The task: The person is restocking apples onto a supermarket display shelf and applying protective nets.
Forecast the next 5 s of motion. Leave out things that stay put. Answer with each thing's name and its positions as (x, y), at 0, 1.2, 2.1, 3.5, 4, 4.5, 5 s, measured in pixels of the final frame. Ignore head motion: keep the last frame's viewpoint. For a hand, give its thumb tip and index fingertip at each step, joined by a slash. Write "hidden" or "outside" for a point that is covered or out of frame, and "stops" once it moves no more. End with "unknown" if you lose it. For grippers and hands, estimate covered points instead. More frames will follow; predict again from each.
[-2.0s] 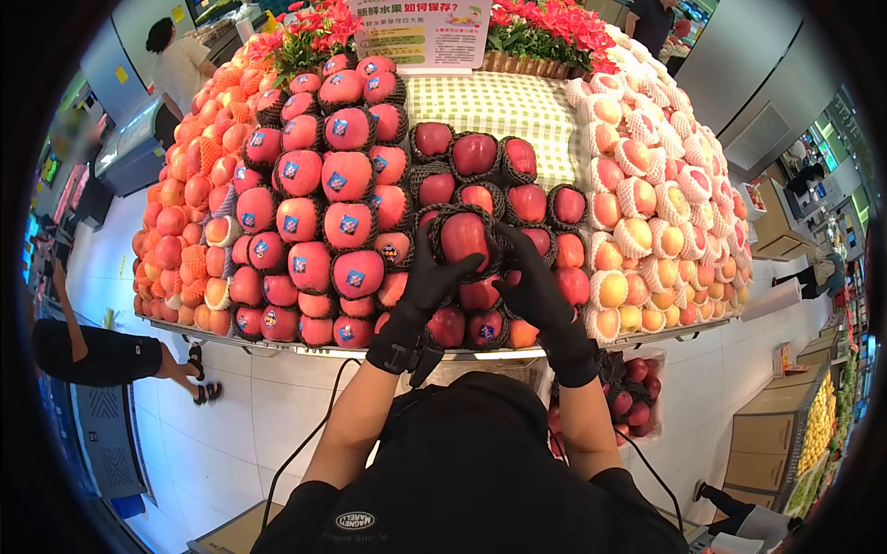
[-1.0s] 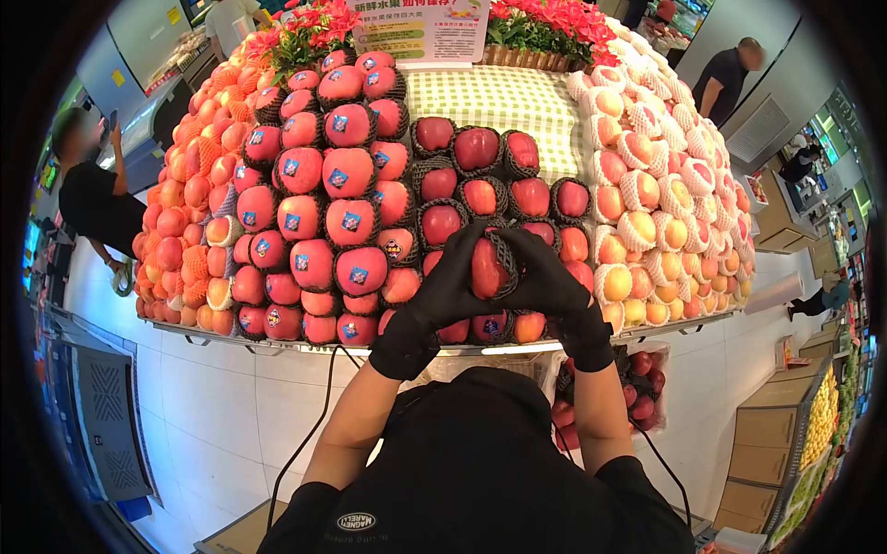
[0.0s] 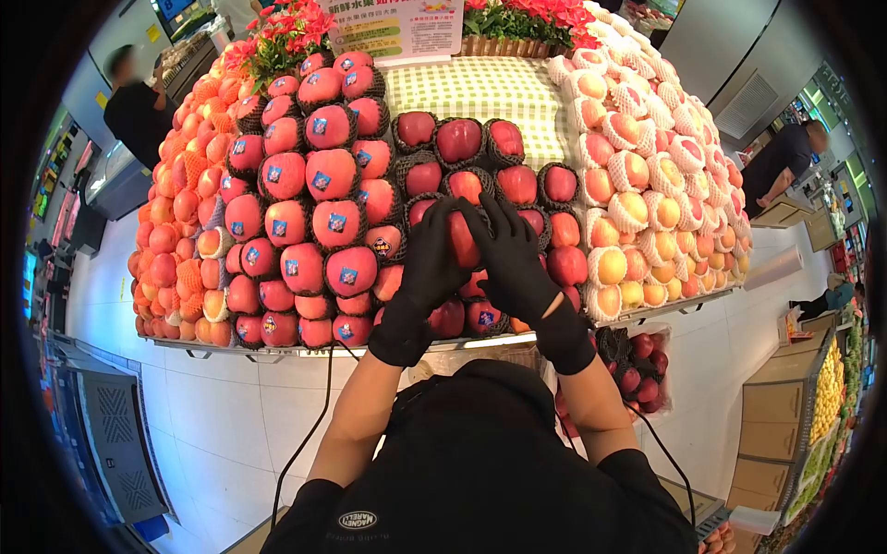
red apple in black foam net: (466, 238) (488, 227) (562, 138) (548, 138) stops
left hand: (479, 261)/(460, 203) (490, 256)/(467, 206) (460, 246)/(433, 206) (423, 256)/(413, 241) (423, 257)/(423, 250) (409, 268)/(413, 277) (403, 289)/(403, 305)
right hand: (490, 267)/(467, 207) (467, 250)/(496, 192) (546, 143)/(573, 118) (581, 123)/(580, 134) (580, 222)/(583, 231) (575, 306)/(575, 318) (563, 336)/(562, 344)

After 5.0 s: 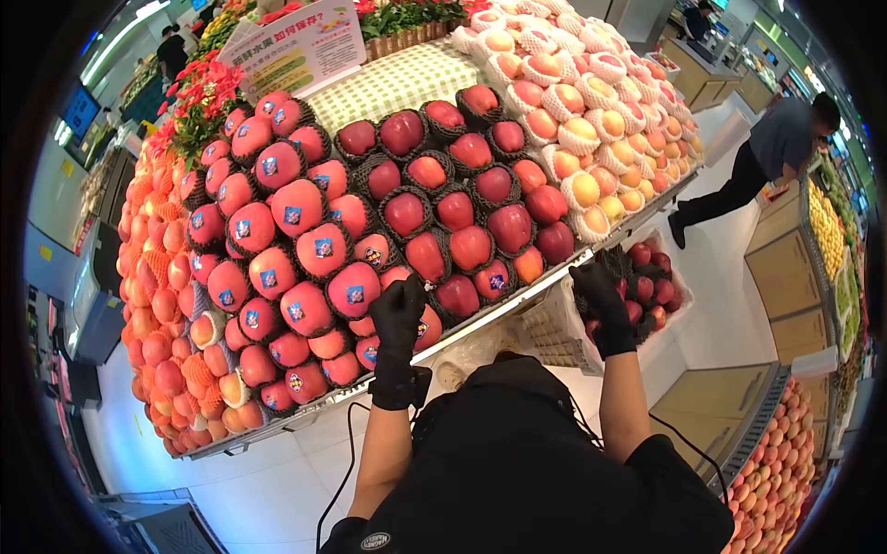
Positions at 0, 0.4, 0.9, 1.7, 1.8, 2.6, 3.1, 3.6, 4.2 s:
black foam net sleeve: hidden hidden (617, 263) (618, 262) (614, 263) (623, 252) (618, 259) (598, 264) (579, 273)
left hand: (414, 281)/(419, 297) (429, 285)/(429, 306) (502, 264)/(502, 281) (533, 279)/(532, 295) (529, 283)/(529, 300) (609, 281)/(609, 262) (605, 272)/(603, 263) (587, 278)/(588, 271) (567, 288)/(564, 279)
right hand: (571, 268)/(573, 276) (571, 303)/(576, 304) (608, 328)/(608, 326) (616, 279)/(621, 268) (612, 276)/(616, 269) (636, 262)/(636, 264) (629, 273)/(630, 277) (655, 289)/(651, 292) (616, 296)/(614, 297)

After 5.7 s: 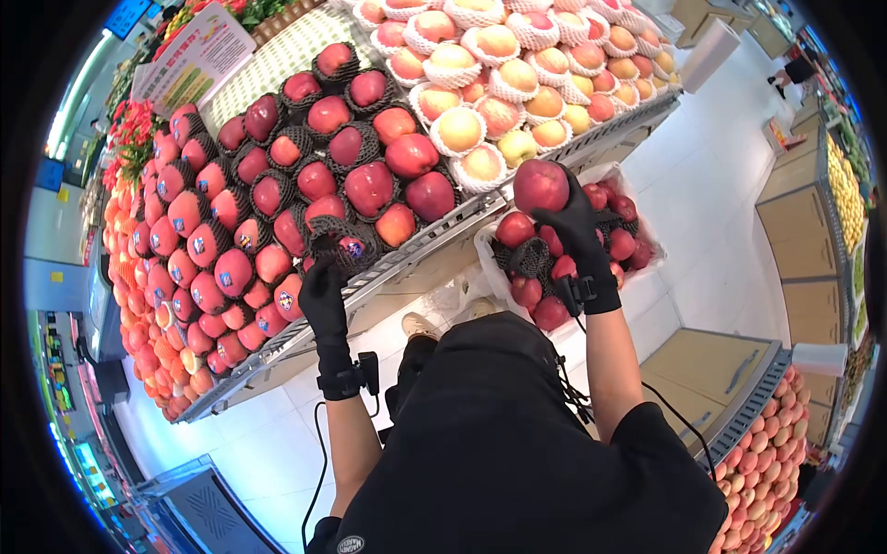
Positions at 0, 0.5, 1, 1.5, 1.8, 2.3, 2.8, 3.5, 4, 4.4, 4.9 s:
large red apple: (541, 187) (416, 202) (274, 126) (262, 174) (257, 160) (253, 148) (248, 137) (266, 118) (223, 138) (219, 178) (249, 163)
black foam net sleeve: (341, 245) (265, 281) (216, 295) (203, 289) (202, 267) (206, 254) (218, 246) (228, 225) (214, 199) (211, 164) (209, 157)
left hand: (334, 270)/(329, 257) (264, 304)/(262, 296) (217, 319)/(215, 311) (204, 312)/(203, 304) (201, 290)/(200, 281) (205, 277)/(205, 270) (216, 269)/(216, 262) (228, 248)/(228, 244) (218, 216)/(208, 210) (229, 196)/(212, 176) (237, 196)/(209, 165)
right hand: (533, 208)/(549, 167) (389, 226)/(410, 183) (255, 150)/(266, 129) (227, 220)/(237, 169) (226, 204)/(232, 144) (226, 192)/(225, 124) (217, 168)/(230, 120) (231, 147)/(247, 106) (182, 146)/(199, 118) (183, 195)/(189, 166) (205, 181)/(215, 155)

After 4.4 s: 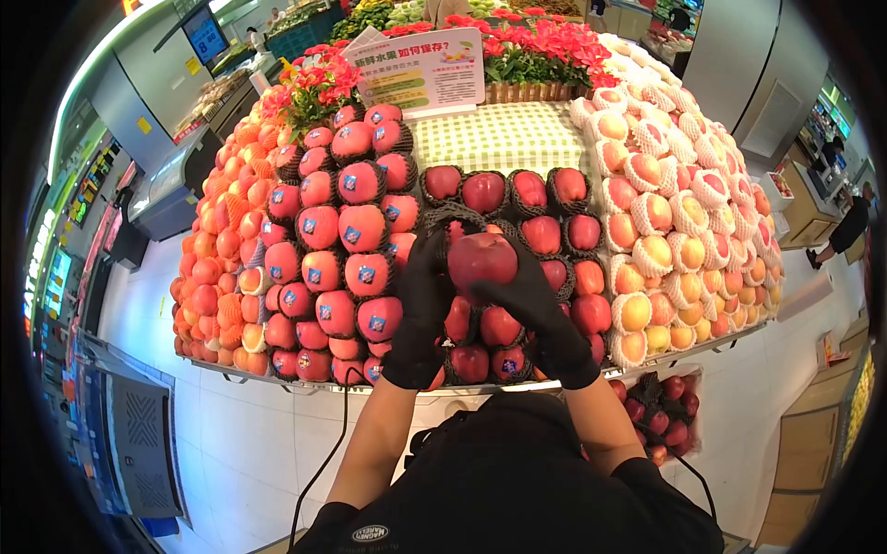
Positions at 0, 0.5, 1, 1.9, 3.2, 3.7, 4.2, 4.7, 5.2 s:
large red apple: (482, 265) (491, 255) (501, 249) (481, 253) (475, 265) stops
black foam net sleeve: (452, 224) (475, 230) (488, 231) (474, 230) (471, 241) stops
left hand: (455, 269)/(445, 236) (472, 282)/(464, 234) (480, 287)/(475, 241) (472, 261)/(460, 243) (469, 279)/(454, 247) (468, 284)/(458, 261) (464, 275)/(449, 255) stops
right hand: (477, 279)/(478, 241) (476, 262)/(487, 237) (485, 262)/(509, 231) (479, 276)/(505, 225) (504, 270)/(514, 252) (508, 273)/(514, 257) (502, 275)/(511, 265) (496, 274)/(508, 265) (502, 266)/(511, 251)

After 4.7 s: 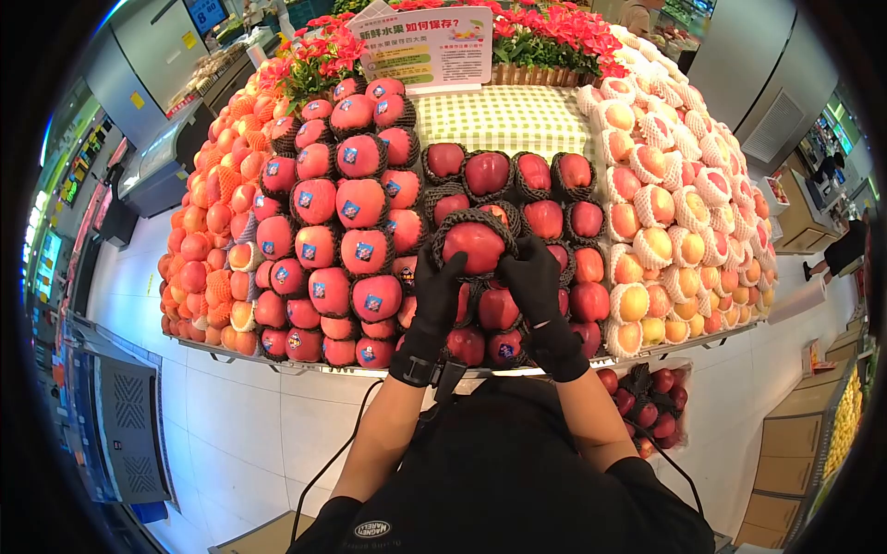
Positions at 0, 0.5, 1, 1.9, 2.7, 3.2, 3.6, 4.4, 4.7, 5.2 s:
large red apple: (473, 248) (475, 247) (465, 246) (456, 257) (475, 250) (452, 248) (453, 251) (485, 236) (476, 244) (469, 250)
black foam net sleeve: (470, 222) (471, 223) (459, 220) (451, 231) (466, 229) (434, 243) (437, 247) (460, 236) (450, 243) (450, 250)
left hand: (462, 253)/(447, 232) (463, 258)/(452, 236) (448, 246)/(445, 233) (430, 248)/(439, 238) (461, 254)/(448, 226) (482, 274)/(448, 234) (462, 271)/(445, 237) (418, 233)/(418, 215) (474, 258)/(462, 225) (490, 277)/(461, 230)
right hand: (501, 256)/(513, 247) (507, 248)/(517, 233) (495, 237)/(490, 223) (480, 273)/(480, 237) (479, 277)/(484, 206) (489, 262)/(507, 198) (491, 280)/(496, 214) (471, 263)/(501, 204) (465, 276)/(499, 209) (469, 283)/(469, 207)

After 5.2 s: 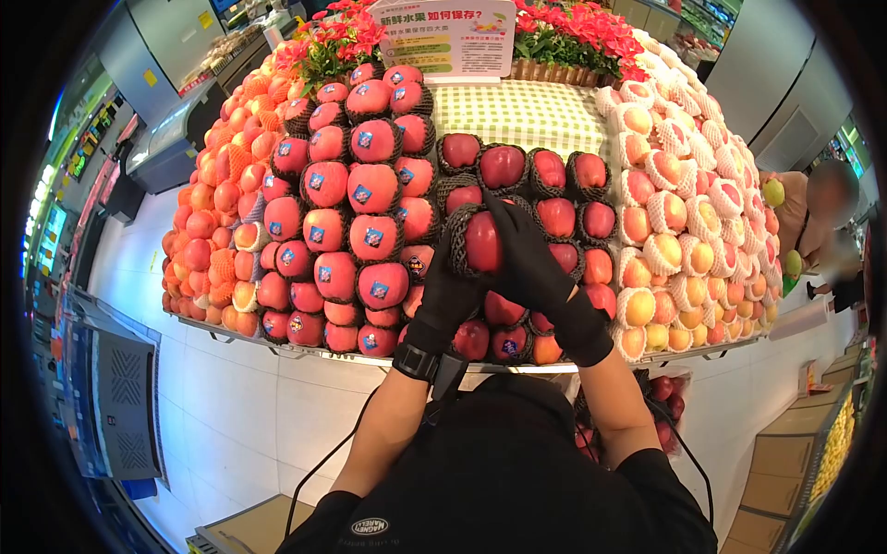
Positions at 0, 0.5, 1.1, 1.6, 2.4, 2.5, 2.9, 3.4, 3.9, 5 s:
large red apple: (482, 242) (478, 215) (471, 114) (448, 105) (452, 111) stops
black foam net sleeve: (463, 241) (457, 215) (458, 116) (438, 107) (442, 113) stops
left hand: (501, 271)/(475, 221) (474, 269)/(481, 241) (401, 245)/(434, 235) (409, 262)/(421, 245) (397, 255)/(415, 240) (418, 271)/(423, 255) (384, 253)/(410, 241) (378, 251)/(407, 241) (394, 258)/(392, 243) (411, 273)/(423, 278)
right hand: (480, 275)/(486, 199) (474, 244)/(478, 178) (469, 133)/(472, 103) (454, 121)/(448, 88) (451, 128)/(442, 100) (451, 127)/(445, 98) (460, 103)/(460, 86) (494, 103)/(494, 88) (543, 172)/(543, 153) (603, 345)/(596, 347)

